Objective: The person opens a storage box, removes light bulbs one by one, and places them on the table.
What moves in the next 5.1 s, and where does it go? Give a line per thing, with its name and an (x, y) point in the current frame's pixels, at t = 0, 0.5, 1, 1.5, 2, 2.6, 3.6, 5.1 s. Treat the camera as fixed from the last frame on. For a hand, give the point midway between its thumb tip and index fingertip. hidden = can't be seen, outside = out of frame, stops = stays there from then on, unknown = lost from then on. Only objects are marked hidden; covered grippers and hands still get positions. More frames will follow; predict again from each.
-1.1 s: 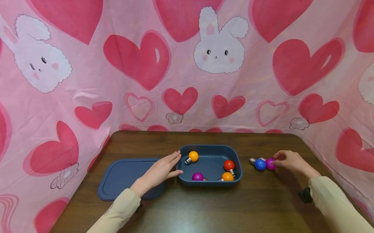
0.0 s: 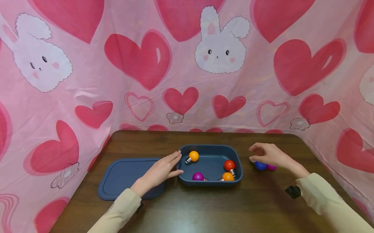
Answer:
orange light bulb: (228, 177) (228, 177) (228, 177) (228, 177) (227, 177) (226, 177) (225, 170) (259, 150)
right hand: (251, 156) (239, 163) (231, 169) (228, 173) (227, 176) (227, 179) (225, 172) (261, 152)

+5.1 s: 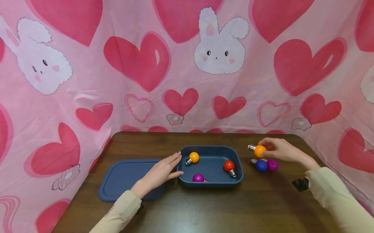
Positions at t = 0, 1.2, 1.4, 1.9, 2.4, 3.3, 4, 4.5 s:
orange light bulb: (259, 151) (280, 156) (282, 157) (283, 162) stops
right hand: (261, 153) (284, 157) (286, 158) (287, 162) stops

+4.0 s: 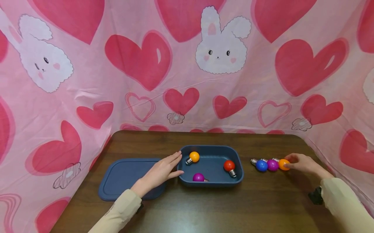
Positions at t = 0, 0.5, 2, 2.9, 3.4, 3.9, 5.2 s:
right hand: (288, 164) (289, 164) (290, 164) (288, 164) (288, 164) (289, 164) (281, 155)

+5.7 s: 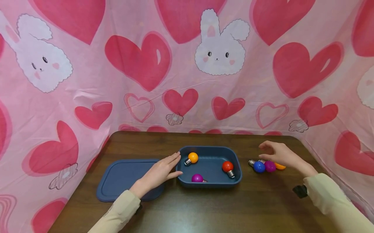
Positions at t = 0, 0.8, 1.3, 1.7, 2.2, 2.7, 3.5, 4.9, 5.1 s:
red light bulb: (228, 168) (228, 168) (228, 168) (227, 167) (225, 168) (222, 169) (222, 167) (252, 162) (258, 165)
right hand: (261, 154) (239, 160) (228, 162) (226, 165) (225, 170) (221, 171) (221, 169) (254, 164) (260, 166)

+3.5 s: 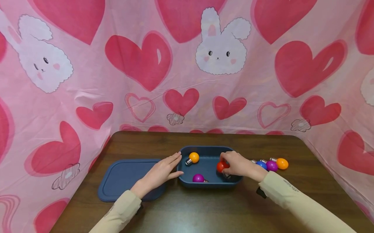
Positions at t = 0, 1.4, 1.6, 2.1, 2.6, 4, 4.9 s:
red light bulb: (223, 168) (254, 163) (260, 165) (272, 172) (272, 178) stops
right hand: (222, 169) (256, 164) (262, 166) (274, 174) (275, 180) (274, 180) (261, 169)

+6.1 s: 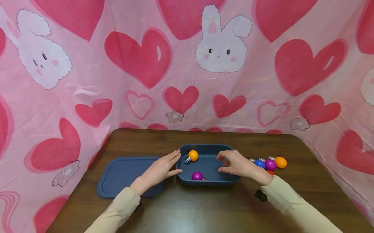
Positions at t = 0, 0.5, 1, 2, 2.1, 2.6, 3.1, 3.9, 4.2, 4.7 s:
purple light bulb: (198, 176) (198, 176) (198, 176) (197, 175) (199, 174) (207, 166) (215, 163) (240, 160) (251, 161) (265, 163)
right hand: (219, 168) (206, 173) (198, 174) (196, 176) (197, 175) (206, 167) (216, 164) (241, 160) (252, 162) (266, 164)

